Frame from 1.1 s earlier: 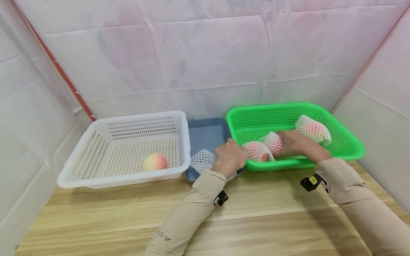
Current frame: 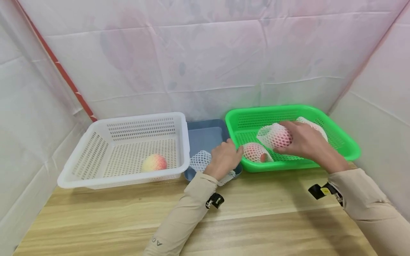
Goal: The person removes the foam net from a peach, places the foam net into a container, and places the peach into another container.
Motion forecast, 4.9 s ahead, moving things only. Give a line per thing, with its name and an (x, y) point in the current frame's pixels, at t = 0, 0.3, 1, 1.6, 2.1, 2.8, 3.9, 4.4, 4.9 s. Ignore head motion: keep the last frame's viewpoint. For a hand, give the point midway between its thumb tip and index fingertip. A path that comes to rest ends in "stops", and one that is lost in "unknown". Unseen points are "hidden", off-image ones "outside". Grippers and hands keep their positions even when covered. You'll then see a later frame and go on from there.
pink peach: (281, 137) (276, 145) (266, 150) (261, 152) (259, 153) (249, 158) (229, 179) (226, 186) (239, 188)
white foam net: (275, 137) (271, 144) (261, 150) (257, 151) (255, 152) (243, 157) (224, 177) (221, 186) (233, 187)
white foam net: (204, 163) (204, 163) (214, 169) (217, 169) (217, 169) (215, 168) (206, 164) (207, 161) (206, 166)
left hand: (243, 148) (235, 158) (226, 165) (220, 168) (215, 165) (211, 167) (206, 168) (209, 170) (208, 179)
right hand: (284, 138) (278, 145) (270, 150) (264, 153) (262, 153) (251, 159) (231, 180) (230, 188) (242, 188)

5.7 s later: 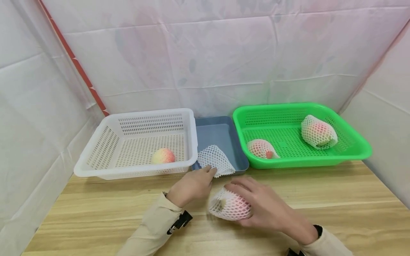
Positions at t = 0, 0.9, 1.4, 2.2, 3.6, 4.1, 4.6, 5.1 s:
pink peach: (236, 206) (226, 199) (225, 198) (229, 197) (227, 198) (226, 199) (226, 198) (237, 170)
white foam net: (231, 205) (222, 199) (222, 199) (227, 198) (225, 198) (223, 199) (222, 199) (233, 170)
left hand: (220, 177) (217, 182) (203, 193) (196, 203) (198, 210) (201, 207) (211, 206) (219, 171)
right hand: (238, 207) (231, 201) (234, 199) (248, 194) (238, 197) (236, 199) (234, 201) (244, 172)

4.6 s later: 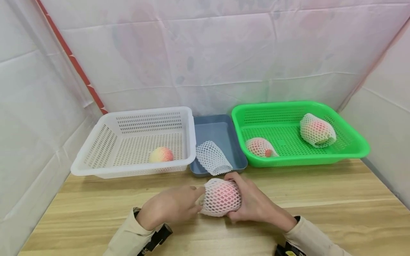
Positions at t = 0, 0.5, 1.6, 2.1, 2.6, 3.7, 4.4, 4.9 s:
pink peach: (224, 197) (236, 168) (228, 134) (220, 137) (210, 132) (192, 129) stops
white foam net: (221, 198) (232, 168) (226, 135) (220, 138) (213, 134) (220, 129) (225, 127) (229, 124)
left hand: (210, 205) (218, 170) (208, 138) (209, 139) (208, 136) (198, 129) stops
right hand: (233, 200) (242, 171) (237, 134) (229, 137) (226, 133) (241, 123) (243, 119) (246, 116)

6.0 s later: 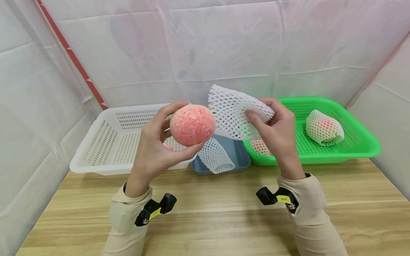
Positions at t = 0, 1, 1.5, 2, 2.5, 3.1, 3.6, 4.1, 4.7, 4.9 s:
pink peach: (192, 125) (194, 127) (195, 127) (194, 126) (194, 126) (193, 126) (192, 125) (180, 124) (151, 131) (142, 135)
white foam net: (237, 114) (232, 118) (226, 128) (218, 148) (217, 151) (214, 147) (228, 137) stops
left hand: (200, 126) (202, 127) (202, 127) (202, 126) (202, 127) (201, 126) (199, 125) (188, 123) (159, 131) (148, 135)
right hand: (257, 108) (251, 113) (240, 122) (222, 144) (220, 157) (213, 140) (228, 121) (237, 125) (232, 130) (231, 132)

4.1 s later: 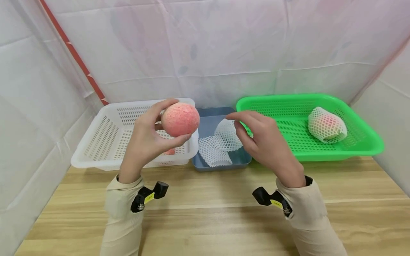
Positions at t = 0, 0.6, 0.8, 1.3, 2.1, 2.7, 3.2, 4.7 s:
pink peach: (181, 119) (151, 127) (142, 131) (134, 144) (136, 143) (140, 144) (138, 148) hidden
peach wrapped in foam net: (272, 141) (272, 141) (272, 141) (272, 141) (272, 141) (272, 141) (272, 141) (263, 142)
left hand: (188, 119) (160, 127) (149, 131) (139, 141) (144, 142) (149, 142) (145, 149) (188, 141)
right hand: (238, 122) (233, 126) (232, 129) (232, 130) (231, 133) (229, 138) (228, 140) (273, 134)

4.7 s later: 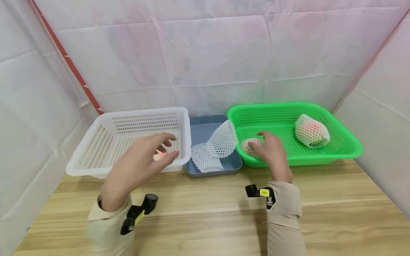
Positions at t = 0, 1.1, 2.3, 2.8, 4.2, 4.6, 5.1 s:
white foam net: (223, 139) (223, 139) (223, 139) (223, 139) (206, 165) (206, 166) (215, 159)
white foam net: (206, 159) (206, 159) (206, 159) (206, 159) (201, 148) stops
peach wrapped in foam net: (252, 147) (251, 145) (251, 133) (248, 135) (216, 187) (218, 196) (214, 206)
left hand: (182, 148) (214, 154) (216, 165) (207, 163) (199, 174) (207, 177) (217, 169)
right hand: (262, 140) (258, 143) (258, 130) (254, 132) (223, 187) (224, 196) (222, 208)

